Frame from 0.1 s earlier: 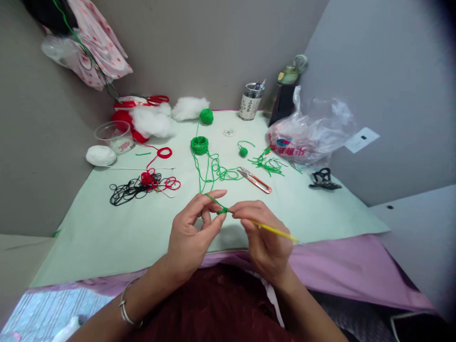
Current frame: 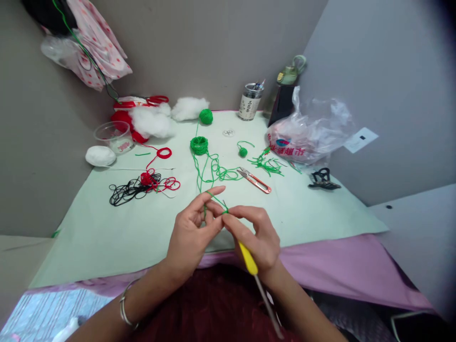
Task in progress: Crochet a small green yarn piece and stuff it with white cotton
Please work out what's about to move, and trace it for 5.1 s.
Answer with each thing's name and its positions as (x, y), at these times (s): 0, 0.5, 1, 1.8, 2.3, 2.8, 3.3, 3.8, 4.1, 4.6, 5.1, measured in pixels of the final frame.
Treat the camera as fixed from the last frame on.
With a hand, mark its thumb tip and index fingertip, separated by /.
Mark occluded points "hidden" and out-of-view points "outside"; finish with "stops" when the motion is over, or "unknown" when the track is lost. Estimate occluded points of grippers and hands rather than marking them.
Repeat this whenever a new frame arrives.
yellow-handled crochet hook: (248, 258) (276, 215) (271, 211) (277, 234) (277, 235) (273, 216) (272, 212) (279, 205) (274, 241) (290, 215) (289, 198)
left hand: (234, 217)/(225, 189) (233, 211)/(230, 191) (231, 212)/(230, 193) (222, 215)/(225, 197) (226, 209)/(229, 195) (232, 212)/(232, 192) (231, 209)/(228, 191) (229, 210)/(229, 195) (226, 210)/(225, 195) (228, 209)/(230, 191) (228, 214)/(230, 192)
right hand: (231, 224)/(219, 220) (241, 208)/(230, 208) (242, 205)/(233, 205) (241, 224)/(229, 222) (243, 219)/(230, 214) (242, 207)/(232, 208) (245, 205)/(235, 206) (253, 203)/(240, 206) (240, 222)/(227, 216) (256, 209)/(245, 210) (270, 197)/(260, 202)

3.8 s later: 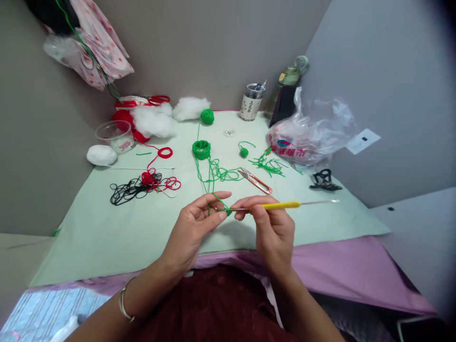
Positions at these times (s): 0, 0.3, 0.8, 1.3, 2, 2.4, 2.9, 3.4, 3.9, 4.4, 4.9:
yellow-handled crochet hook: (281, 205) (275, 242) (291, 216) (291, 198) (283, 208) (286, 220) (281, 228) (281, 204) (241, 260) (275, 215) (274, 203)
left hand: (230, 210)/(230, 195) (227, 210)/(226, 195) (229, 209)/(232, 191) (230, 214)/(231, 192) (235, 212)/(225, 214) (234, 213)/(223, 213) (234, 213)/(227, 188) (232, 213)/(226, 190) (234, 215)/(228, 193) stops
right hand: (254, 203)/(241, 206) (241, 223)/(229, 217) (257, 209)/(247, 211) (271, 197)/(261, 202) (256, 206)/(246, 209) (253, 213)/(242, 214) (247, 215)/(237, 213) (259, 204)/(246, 209) (231, 226)/(216, 219) (244, 209)/(232, 210) (254, 201)/(244, 204)

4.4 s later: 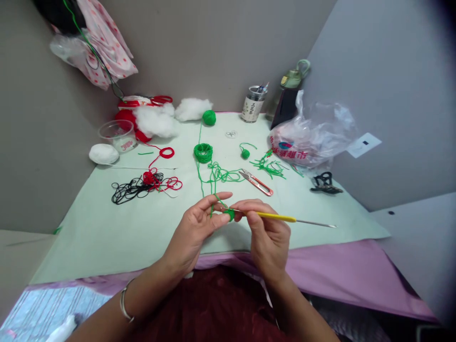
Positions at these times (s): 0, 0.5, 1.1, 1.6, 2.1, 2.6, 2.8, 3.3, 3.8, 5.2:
yellow-handled crochet hook: (277, 217) (276, 204) (276, 204) (279, 207) (281, 215) (287, 217) (287, 217) (287, 216) (283, 216) (276, 200)
small green crochet piece: (229, 215) (230, 216) (226, 206) (226, 211) (226, 210) (225, 212) (225, 212) (225, 213) (227, 214) (229, 214)
left hand: (234, 214)/(232, 195) (233, 215)/(232, 193) (230, 203)/(223, 182) (229, 207)/(228, 188) (230, 205)/(229, 201) (228, 206)/(227, 205) (229, 206)/(226, 205) (228, 207)/(225, 206) (230, 207)/(228, 208) (232, 213)/(232, 196)
right hand: (246, 210)/(234, 210) (256, 202)/(246, 206) (248, 204)/(237, 203) (254, 203)/(247, 203) (252, 205)/(243, 204) (255, 208)/(245, 208) (256, 207)/(245, 208) (256, 208)/(245, 209) (254, 208)/(242, 208) (257, 200)/(246, 204)

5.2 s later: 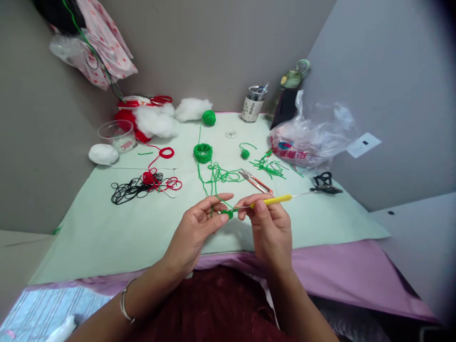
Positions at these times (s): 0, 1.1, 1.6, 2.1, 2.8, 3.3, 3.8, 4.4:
yellow-handled crochet hook: (275, 200) (287, 221) (285, 218) (275, 214) (271, 215) (278, 206) (291, 224) (263, 244)
right hand: (256, 200)/(246, 204) (253, 213)/(242, 212) (255, 211)/(241, 211) (248, 208)/(237, 210) (244, 208)/(234, 208) (255, 204)/(244, 205) (255, 216)/(244, 215) (236, 225)/(225, 220)

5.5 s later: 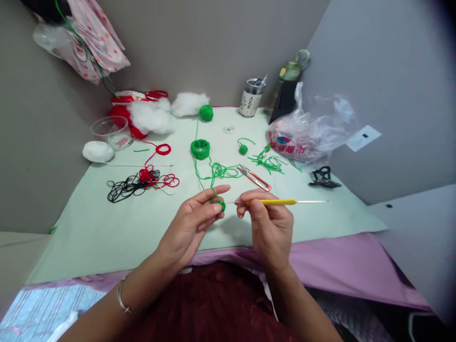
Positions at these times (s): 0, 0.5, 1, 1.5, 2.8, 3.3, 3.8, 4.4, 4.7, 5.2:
yellow-handled crochet hook: (279, 202) (275, 202) (273, 200) (271, 213) (284, 210) (270, 241) (278, 217) (267, 224) (281, 204) (279, 201)
small green crochet piece: (222, 205) (225, 208) (230, 214) (227, 212) (224, 211) (227, 210) (227, 209) (229, 209) (223, 206) (226, 210)
left hand: (227, 204)/(228, 188) (231, 208)/(228, 186) (235, 215)/(232, 193) (234, 211)/(234, 195) (228, 211)/(229, 193) (233, 211)/(226, 187) (230, 207)/(229, 188) (233, 207)/(229, 187) (227, 202)/(229, 190) (228, 209)/(228, 192)
right hand: (251, 199)/(240, 201) (249, 201)/(240, 200) (253, 199)/(242, 204) (238, 209)/(232, 208) (253, 207)/(244, 209) (237, 220)/(227, 217) (245, 207)/(236, 206) (234, 209)/(226, 204) (252, 200)/(244, 200) (254, 201)/(242, 204)

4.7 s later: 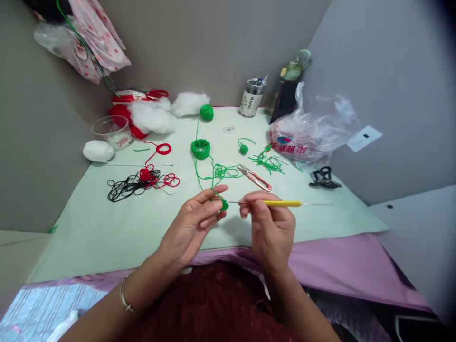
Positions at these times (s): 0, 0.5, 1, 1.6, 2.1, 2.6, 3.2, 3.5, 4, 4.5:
yellow-handled crochet hook: (282, 203) (280, 201) (287, 212) (279, 207) (281, 209) (281, 207) (272, 206) (279, 200) (285, 211) (285, 215)

